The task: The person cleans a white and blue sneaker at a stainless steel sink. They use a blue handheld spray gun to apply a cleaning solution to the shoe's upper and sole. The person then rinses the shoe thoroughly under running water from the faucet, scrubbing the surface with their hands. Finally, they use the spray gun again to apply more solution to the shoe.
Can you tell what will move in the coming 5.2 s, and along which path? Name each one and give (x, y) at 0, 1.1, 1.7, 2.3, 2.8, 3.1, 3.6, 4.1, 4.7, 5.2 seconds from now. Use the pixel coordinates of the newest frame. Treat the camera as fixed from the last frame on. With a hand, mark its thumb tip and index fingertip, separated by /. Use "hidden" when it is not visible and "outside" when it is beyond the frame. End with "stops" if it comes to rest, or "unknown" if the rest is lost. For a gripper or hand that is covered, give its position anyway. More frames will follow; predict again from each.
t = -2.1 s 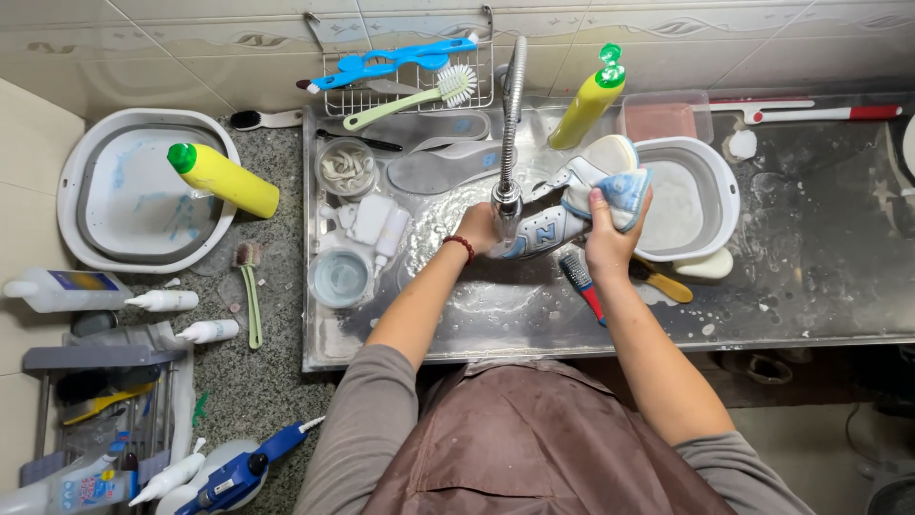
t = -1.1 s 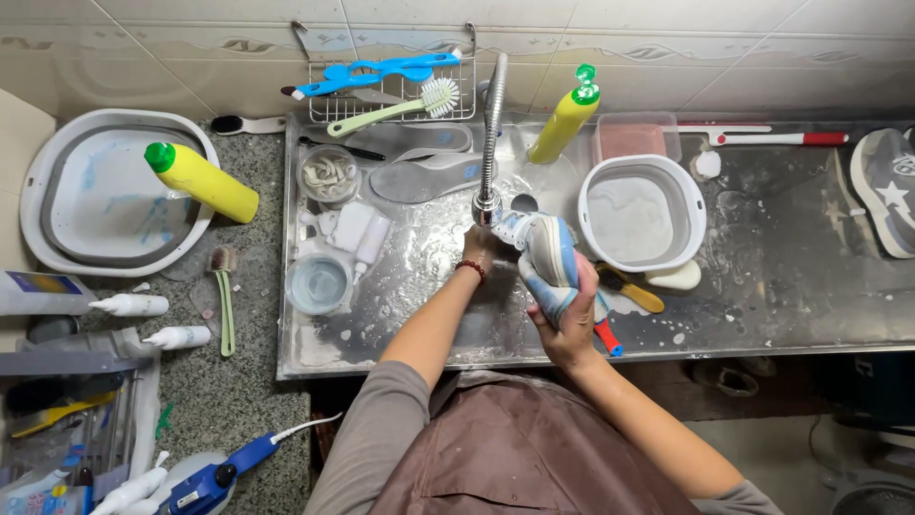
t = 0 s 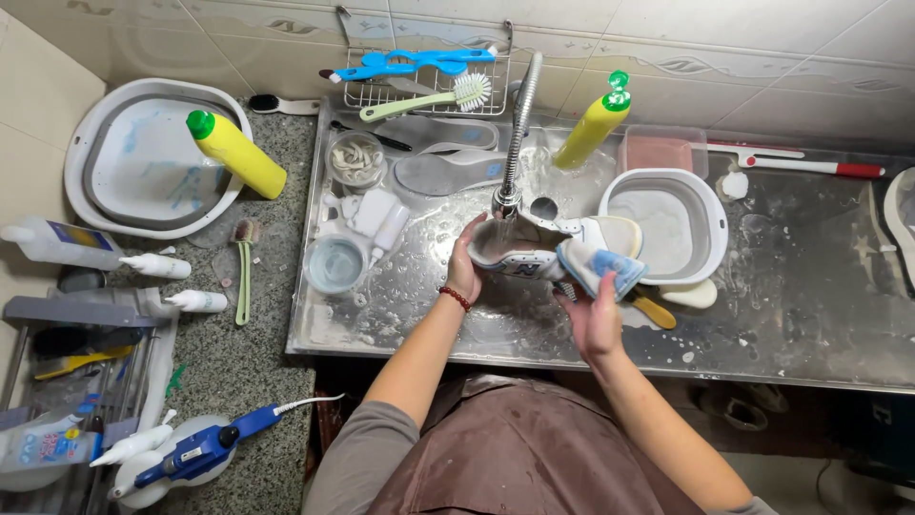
white and blue sneaker: (555, 252) (544, 235) (566, 228) (572, 223) (523, 222) (491, 208) (462, 196) (463, 255) (474, 252) (467, 232)
left hand: (469, 231)/(487, 214) (456, 218)/(463, 210) (480, 221)/(499, 213) (514, 246)/(499, 250) (490, 232)/(500, 225) (477, 237)/(460, 206) (470, 248)/(441, 222) (430, 241)/(456, 235) (480, 271)/(456, 229) (481, 251)/(439, 203)
right hand: (613, 272)/(584, 253) (604, 249)/(578, 237) (645, 235)/(609, 221) (637, 210)/(615, 207) (579, 198)/(557, 196) (476, 265)/(486, 244) (478, 241)/(483, 240) (493, 263)/(499, 253) (537, 233)/(526, 225) (499, 245)/(499, 213)

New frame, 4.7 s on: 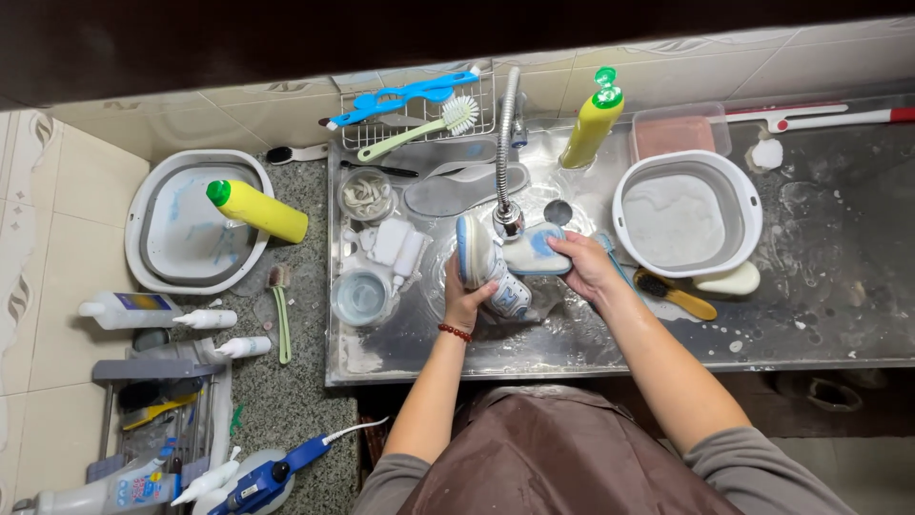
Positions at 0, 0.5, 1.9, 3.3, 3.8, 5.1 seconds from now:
white and blue sneaker: (489, 266) (476, 248) (480, 279) (515, 283) (523, 295) (544, 282)
chrome flexible faucet: (505, 150) (505, 150) (505, 150) (505, 150) (525, 162) (524, 163)
left hand: (496, 284)/(469, 245) (492, 265)/(445, 224) (494, 216)/(471, 245) (482, 248)/(523, 241) (487, 260)/(543, 259) (490, 265)/(511, 253)
right hand: (550, 238)/(538, 232) (514, 255)/(511, 223) (508, 252)/(501, 243) (548, 223)/(554, 174) (533, 231)/(518, 204) (530, 297)/(522, 289)

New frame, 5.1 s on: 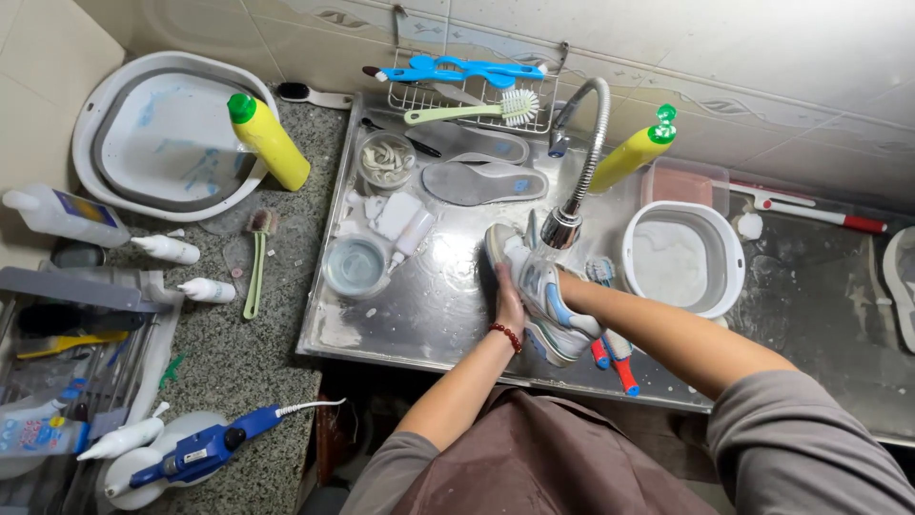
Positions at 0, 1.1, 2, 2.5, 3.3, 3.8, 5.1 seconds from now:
white and blue sneaker: (540, 293) (503, 273) (489, 264) (491, 261) (501, 250) (530, 251) (547, 277)
left hand: (495, 264)/(511, 259) (468, 243)/(483, 238) (458, 243)/(466, 234) (471, 231)/(468, 226) (493, 241)/(483, 231) (510, 281)/(518, 263) (518, 287)/(517, 256)
right hand: (525, 304)/(516, 296) (486, 285)/(488, 259) (520, 280)/(516, 277) (501, 315)/(499, 312) (524, 293)/(521, 296) (558, 283)/(575, 264) (578, 284)/(545, 279)

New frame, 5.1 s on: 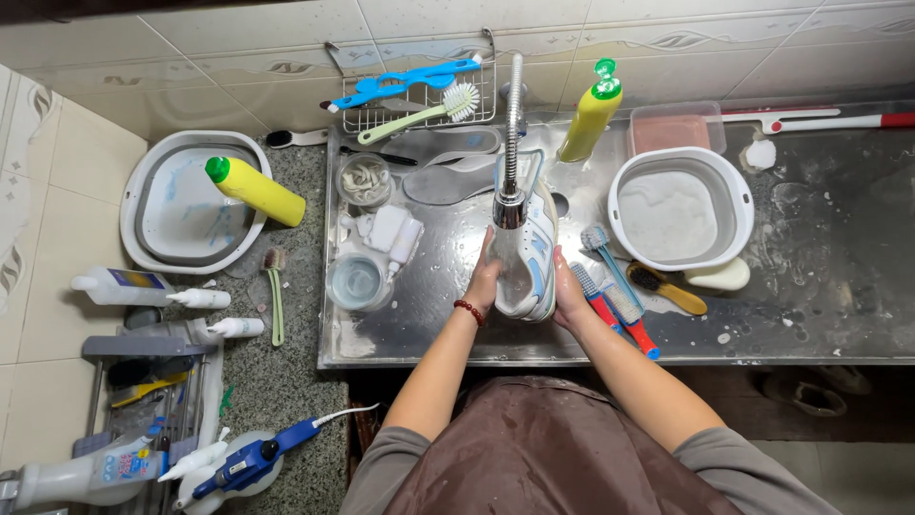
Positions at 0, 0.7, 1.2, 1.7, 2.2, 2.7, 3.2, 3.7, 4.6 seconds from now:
white and blue sneaker: (528, 246) (468, 293) (463, 300) (484, 291) (510, 249) (475, 247) (463, 241) (465, 227) (511, 257)
left hand: (499, 262)/(495, 232) (450, 273)/(471, 254) (452, 283)/(448, 289) (464, 291)/(482, 262) (496, 270)/(488, 242) (443, 234)/(469, 227) (456, 248)/(434, 217) (479, 255)/(433, 192) (463, 233)/(491, 219)
right hand: (559, 247)/(529, 249) (524, 240)/(516, 234) (521, 218)/(498, 228) (544, 193)/(537, 209) (559, 196)/(574, 181) (520, 275)/(506, 269) (500, 272)/(494, 270) (503, 244)/(486, 247) (534, 229)/(529, 206)

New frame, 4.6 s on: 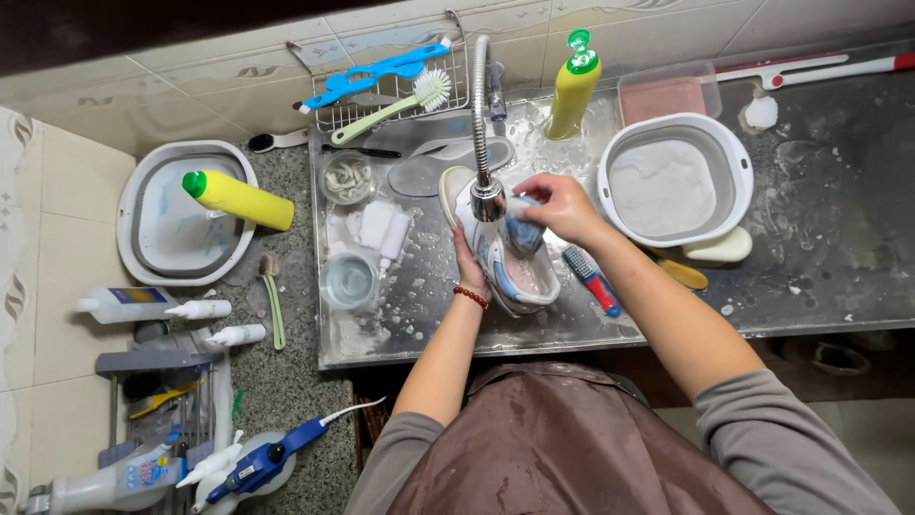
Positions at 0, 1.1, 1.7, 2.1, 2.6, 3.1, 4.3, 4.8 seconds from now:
white and blue sneaker: (500, 249) (446, 239) (439, 227) (419, 159) (460, 167) (472, 198) (559, 226) (565, 234)
chrome flexible faucet: (479, 122) (480, 133) (497, 106) stops
left hand: (451, 228)/(480, 211) (401, 239)/(425, 216) (415, 238)/(418, 218) (444, 182)/(370, 147) (481, 187)/(416, 156) (496, 233)/(422, 174) (571, 257)/(523, 183) (571, 260)/(536, 195)
right hand: (519, 219)/(513, 196) (503, 158)/(491, 113) (515, 181)/(530, 122) (527, 254)/(529, 237) (593, 266)/(589, 253) (605, 275)/(602, 264) (586, 253)/(595, 192) (594, 250)/(595, 209)

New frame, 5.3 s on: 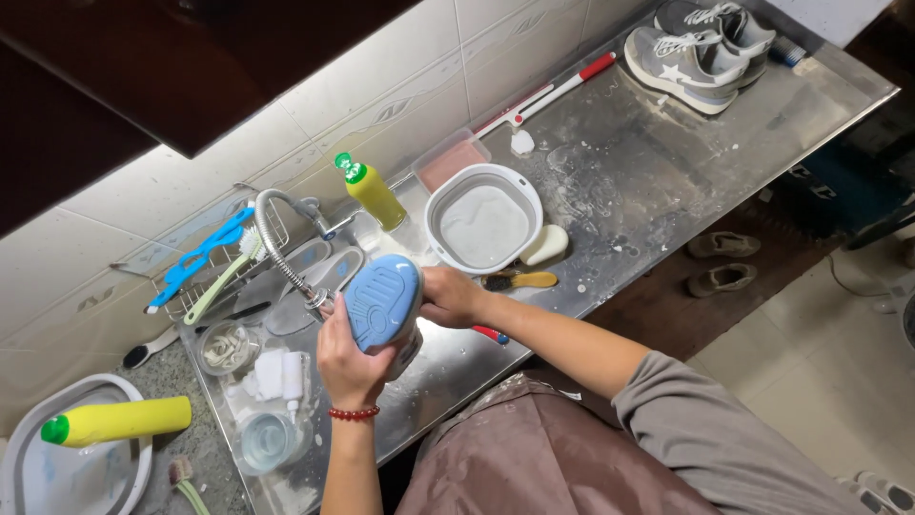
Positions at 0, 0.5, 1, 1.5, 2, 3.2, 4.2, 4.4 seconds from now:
white and blue sneaker: (386, 308) (346, 287) (333, 292) (318, 321) (320, 342) (336, 397) stops
left hand: (399, 335)/(339, 293) (362, 316)/(294, 281) (342, 306)/(278, 285) (314, 329)/(278, 314) (308, 347)/(280, 339) (315, 396)/(299, 396) (313, 425)/(297, 394) (331, 422)/(297, 401)
right hand: (411, 306)/(404, 294) (386, 287)/(379, 276) (367, 284)/(354, 274) (355, 315)/(340, 299) (350, 321)/(361, 315) (340, 314)/(328, 304) (371, 351)/(365, 353) (368, 338)/(348, 323)

